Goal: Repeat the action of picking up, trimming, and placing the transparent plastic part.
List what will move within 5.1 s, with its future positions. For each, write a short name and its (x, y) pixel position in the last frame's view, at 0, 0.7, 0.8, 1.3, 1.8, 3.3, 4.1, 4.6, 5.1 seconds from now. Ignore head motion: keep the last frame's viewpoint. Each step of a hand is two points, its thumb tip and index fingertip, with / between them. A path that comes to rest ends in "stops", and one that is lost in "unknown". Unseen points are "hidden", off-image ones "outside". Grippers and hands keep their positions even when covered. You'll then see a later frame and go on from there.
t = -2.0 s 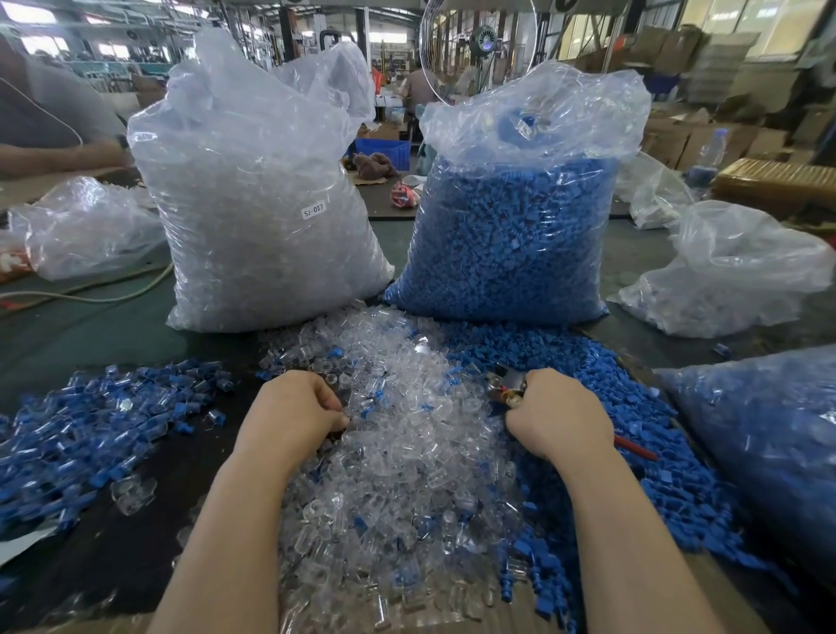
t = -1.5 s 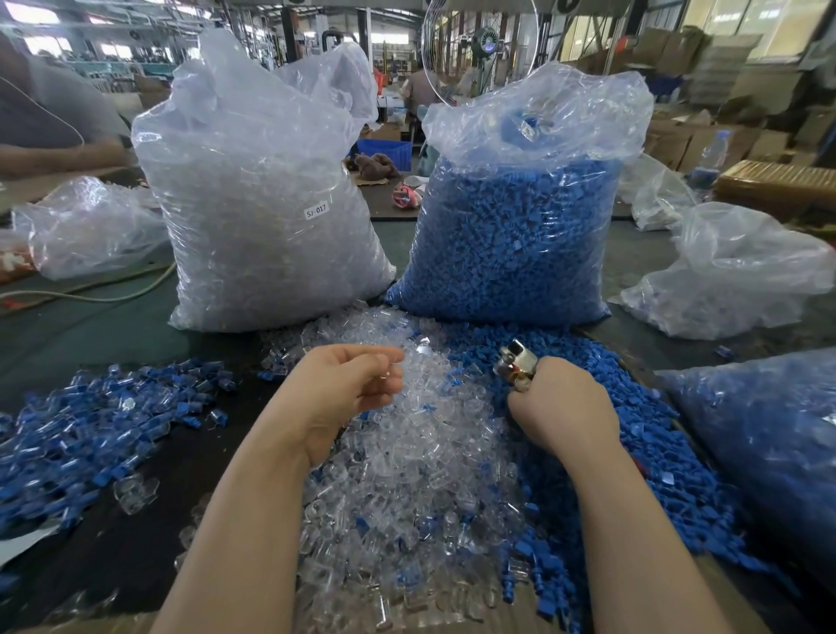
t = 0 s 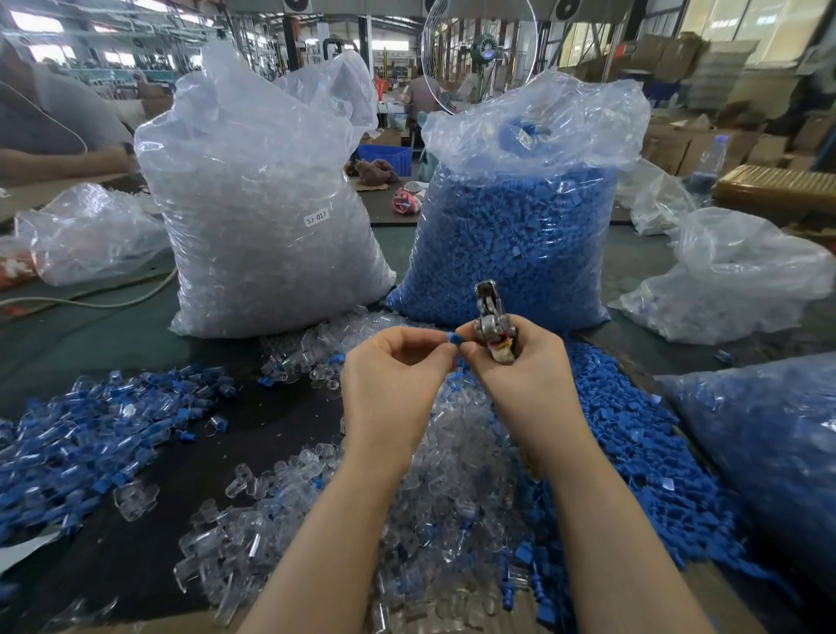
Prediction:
metal cutting pliers with taped handle: (496, 335) (476, 353) (478, 355) (474, 357) (475, 359) (469, 362) (434, 358) (538, 358) (511, 376)
left hand: (453, 347)/(450, 339) (439, 343)/(444, 337) (441, 342)/(445, 336) (441, 344)/(445, 340) (442, 344)/(446, 343) (163, 415)/(175, 392) (427, 332)/(423, 343) (362, 417)/(323, 404) (400, 416)/(396, 377)
right hand: (462, 346)/(461, 340) (451, 370)/(463, 373) (454, 372)/(463, 373) (465, 377)/(465, 377) (466, 378)/(461, 378) (452, 377)/(470, 380) (461, 392)/(456, 348) (545, 400)/(575, 387) (531, 417)/(538, 414)

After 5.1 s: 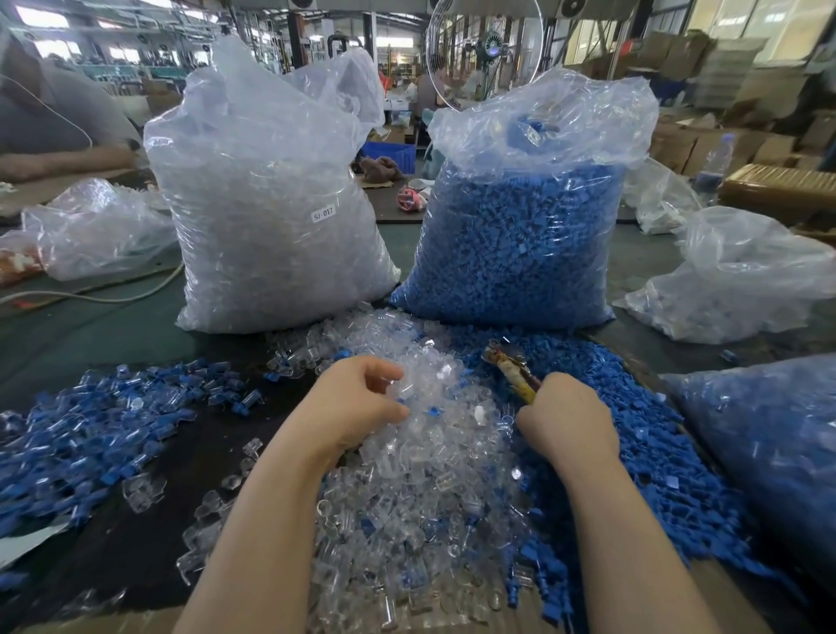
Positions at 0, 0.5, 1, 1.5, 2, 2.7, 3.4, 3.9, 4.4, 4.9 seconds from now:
metal cutting pliers with taped handle: (516, 374) (515, 354) (520, 320) (534, 308) (555, 377) (510, 325) (487, 314) (497, 307) (480, 309) (476, 313)
small transparent plastic part: (400, 390) (423, 372) (435, 348) (444, 347) (432, 349) (440, 349) (447, 349) (446, 341) (449, 344) (442, 342)
left hand: (406, 412)/(401, 374) (408, 404)/(439, 365) (441, 348)/(444, 356) (444, 341)/(447, 344) (431, 373)/(433, 341) (438, 351)/(436, 348) (447, 353)/(441, 350) (446, 343)/(442, 339) (451, 344)/(455, 339) (439, 339)/(440, 337)
right hand: (535, 414)/(543, 412) (532, 396)/(536, 391) (507, 356)/(503, 353) (494, 344)/(492, 341) (565, 413)/(585, 406) (488, 359)/(499, 364) (455, 352)/(463, 356) (465, 346)/(468, 344) (457, 346)/(467, 356) (459, 353)/(457, 350)

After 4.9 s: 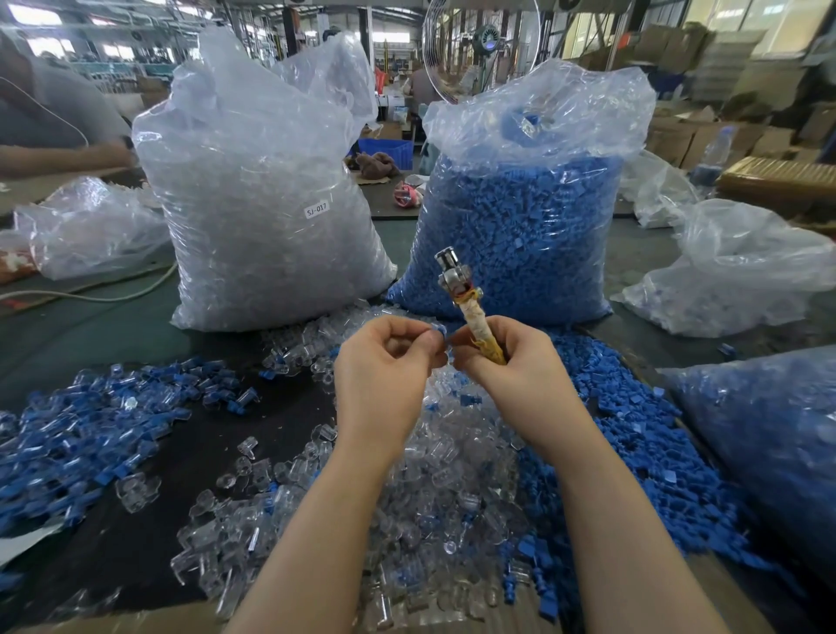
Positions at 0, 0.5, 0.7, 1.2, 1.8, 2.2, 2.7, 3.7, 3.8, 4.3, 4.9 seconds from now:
metal cutting pliers with taped handle: (470, 309) (460, 343) (459, 346) (460, 349) (474, 346) (490, 341) (465, 363) (471, 347) (481, 331) (507, 296) (493, 298)
small transparent plastic part: (436, 337) (410, 318) (409, 317) (412, 319) (243, 352) hidden hidden hidden hidden hidden hidden
small blue plastic part: (440, 331) (415, 311) (413, 311) (416, 313) (237, 348) hidden hidden hidden hidden hidden hidden
small transparent plastic part: hidden hidden hidden hidden hidden hidden hidden (419, 363) (425, 346) (448, 337) (448, 330)
left hand: (433, 334)/(434, 333) (409, 318)/(409, 317) (406, 317)/(409, 317) (409, 320)/(412, 319) (249, 358)/(250, 350) (183, 396)/(182, 369) (415, 403)/(422, 385) (429, 371)/(409, 369) (433, 359)/(421, 354) (448, 346)/(443, 343) (454, 338)/(452, 335)
right hand: (454, 349)/(452, 346) (450, 395)/(451, 383) (452, 399)/(448, 385) (475, 396)/(462, 391) (475, 387)/(480, 368) (484, 366)/(488, 365) (472, 397)/(470, 394) (470, 375)/(479, 378) (473, 364)/(479, 367) (460, 332)/(472, 338) (459, 330)/(468, 335)

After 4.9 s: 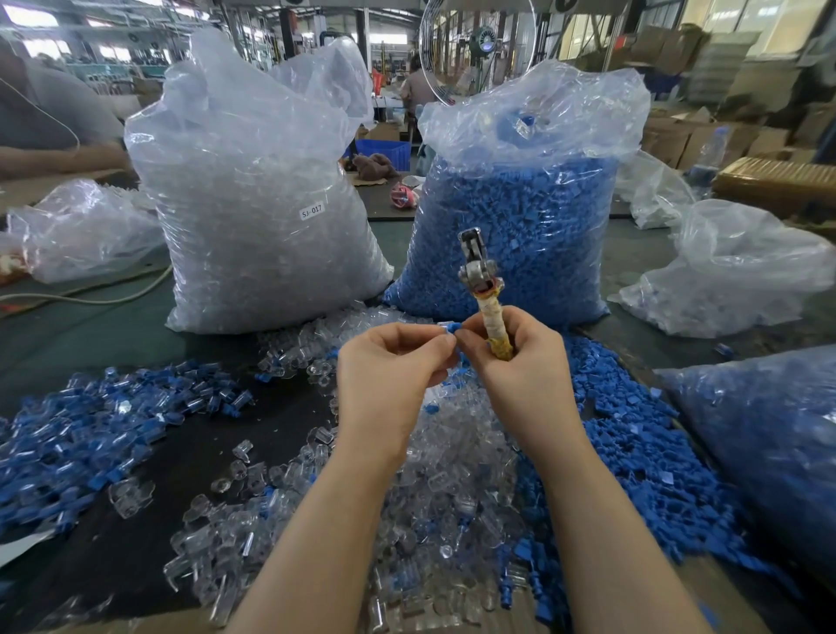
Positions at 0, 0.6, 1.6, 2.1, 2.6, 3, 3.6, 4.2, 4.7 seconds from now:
metal cutting pliers with taped handle: (489, 299) (476, 322) (457, 354) (516, 354) (520, 375) (513, 378) (510, 375) (516, 331) (490, 313)
small transparent plastic part: (444, 332) (430, 331) (407, 325) hidden hidden hidden hidden hidden hidden
small blue plastic part: (452, 328) (434, 325) (411, 318) hidden hidden hidden hidden hidden hidden
small transparent plastic part: hidden hidden hidden hidden hidden hidden (374, 373) (434, 357) (434, 351)
left hand: (450, 340)/(448, 337) (433, 333)/(432, 334) (402, 329)/(404, 328) unknown
right hand: (455, 332)/(464, 337) (459, 361)/(460, 366) (463, 397)/(457, 394) (527, 391)/(531, 392) (533, 411)/(545, 413) (535, 416)/(542, 418) (528, 409)/(539, 412) (494, 357)/(507, 379) (458, 337)/(468, 358)

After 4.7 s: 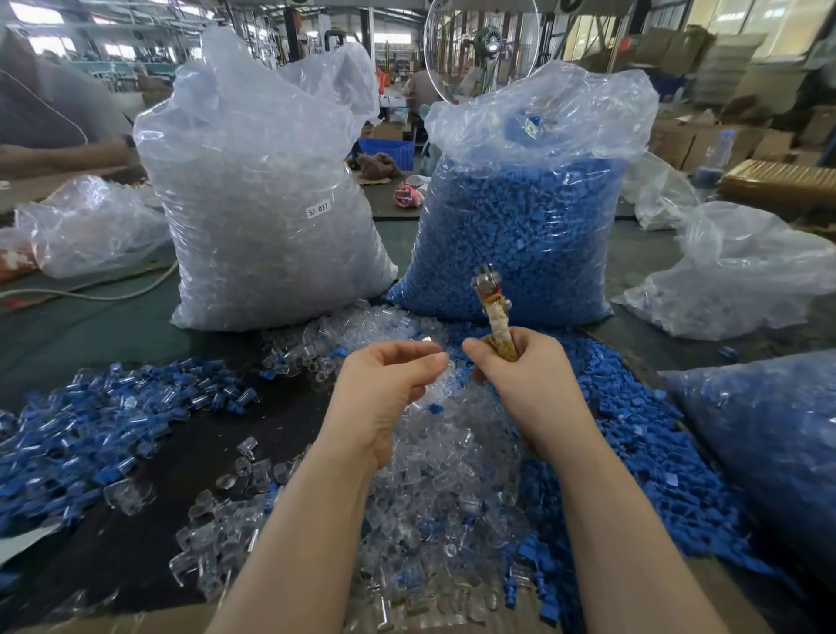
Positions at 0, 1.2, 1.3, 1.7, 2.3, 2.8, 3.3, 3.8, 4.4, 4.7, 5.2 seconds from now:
metal cutting pliers with taped handle: (496, 312) (484, 308) (476, 308) (472, 312) (474, 330) (455, 351) (455, 353) (519, 363) (516, 374) (517, 374) (520, 359)
small transparent plastic part: (440, 350) (435, 342) (436, 342) (435, 343) (421, 334) (409, 322) (385, 322) hidden hidden hidden hidden
small blue plastic part: hidden (445, 339) (445, 338) (443, 338) (425, 328) (413, 316) (387, 316) hidden hidden hidden hidden
left hand: (447, 358)/(440, 352) (436, 348)/(434, 340) (439, 347)/(437, 338) (445, 344)/(445, 335) (422, 333)/(421, 332) (409, 325)/(407, 322) (379, 325)/(381, 322) (185, 434)/(188, 414) (311, 407)/(325, 368) (324, 409)/(326, 398) (347, 385)/(339, 393)
right hand: (464, 337)/(473, 358) (451, 340)/(462, 347) (450, 341)/(462, 348) (451, 349)/(448, 348) (457, 372)/(454, 367) (452, 394)/(450, 388) (462, 385)/(456, 386) (530, 402)/(541, 403) (528, 408)/(541, 393) (529, 406)/(542, 400) (530, 394)/(541, 392)

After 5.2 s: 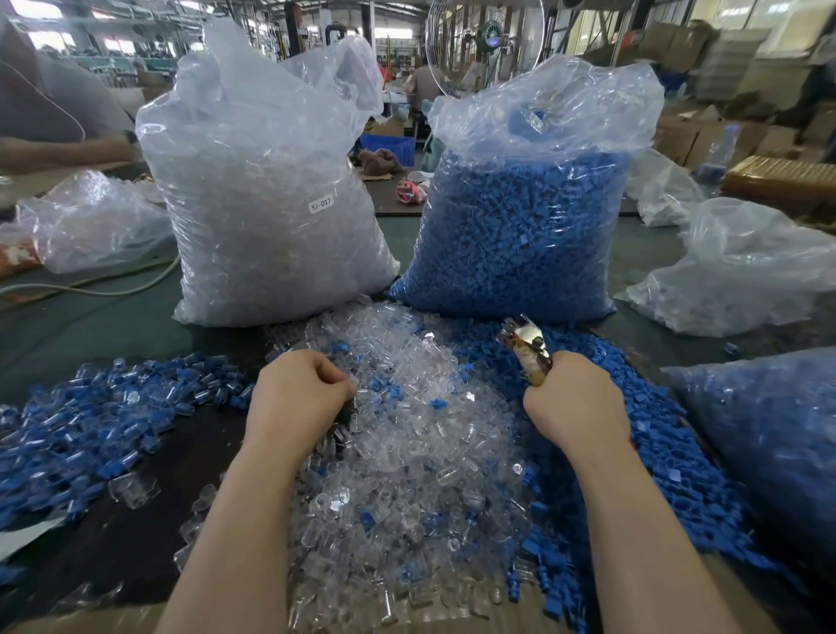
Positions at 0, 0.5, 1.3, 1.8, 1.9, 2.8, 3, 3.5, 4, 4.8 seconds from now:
metal cutting pliers with taped handle: (528, 354) (528, 360) (495, 303) (478, 307) (475, 308) (471, 350) (471, 350) (526, 358) (534, 371) (518, 321)
small transparent plastic part: (353, 382) (406, 350) (446, 339) (445, 335) (444, 335) (425, 323) (425, 323) hidden hidden hidden
small blue plastic part: hidden hidden (454, 334) (453, 330) (452, 331) (429, 316) (429, 316) (208, 347) hidden hidden
left hand: (355, 380)/(348, 388) (407, 359)/(399, 353) (454, 347)/(444, 345) (451, 342)/(447, 338) (451, 339)/(444, 338) (423, 324)/(424, 323) (423, 325)/(424, 324) (216, 354)/(222, 343) (239, 347)/(238, 330) (383, 332)/(381, 331)
right hand: (538, 390)/(549, 387) (537, 391)/(548, 395) (460, 333)/(466, 335) (459, 333)/(461, 335) (457, 334)/(458, 337) (477, 391)/(460, 386) (480, 389)/(464, 389) (527, 387)/(540, 391) (541, 401)/(555, 392) (498, 348)/(504, 350)

